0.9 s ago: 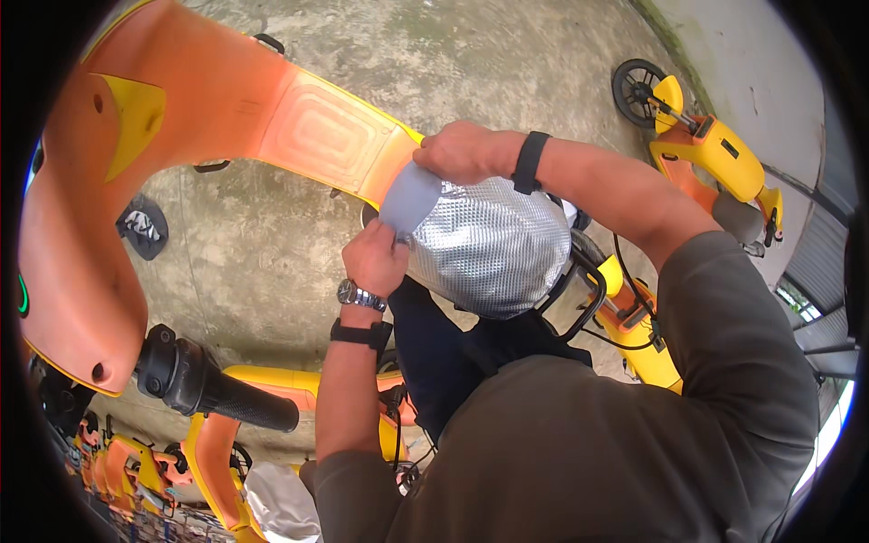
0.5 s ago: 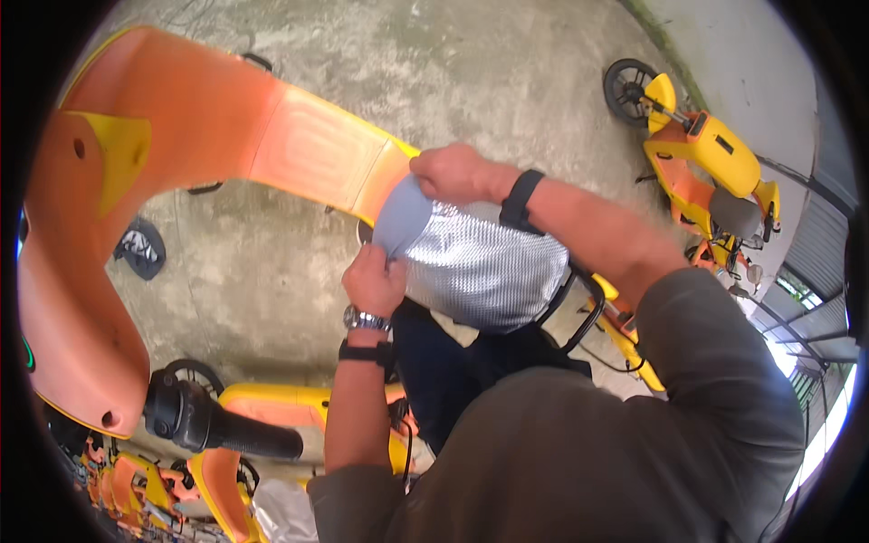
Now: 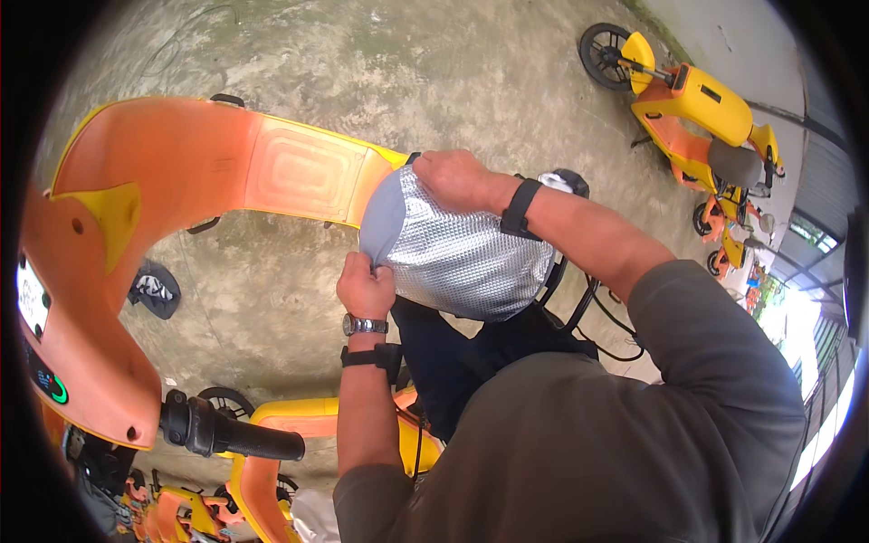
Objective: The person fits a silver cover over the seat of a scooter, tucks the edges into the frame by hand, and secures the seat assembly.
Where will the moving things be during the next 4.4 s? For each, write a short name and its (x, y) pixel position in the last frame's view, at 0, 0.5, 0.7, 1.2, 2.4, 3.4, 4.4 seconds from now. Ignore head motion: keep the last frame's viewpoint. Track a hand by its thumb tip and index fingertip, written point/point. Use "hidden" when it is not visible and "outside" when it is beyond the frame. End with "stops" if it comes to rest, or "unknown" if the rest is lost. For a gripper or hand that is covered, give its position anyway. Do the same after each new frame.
left hand: (377, 268)/(372, 270) (404, 203)/(378, 187) (402, 199)/(379, 184) (376, 186)/(366, 183) (388, 181)/(379, 187) (387, 228)/(356, 226) (420, 238)/(377, 243)
right hand: (423, 182)/(427, 176) (410, 186)/(404, 170) (406, 187)/(403, 174) (401, 179)/(396, 171) (401, 177)/(406, 175) (440, 207)/(440, 176) (455, 226)/(422, 184)

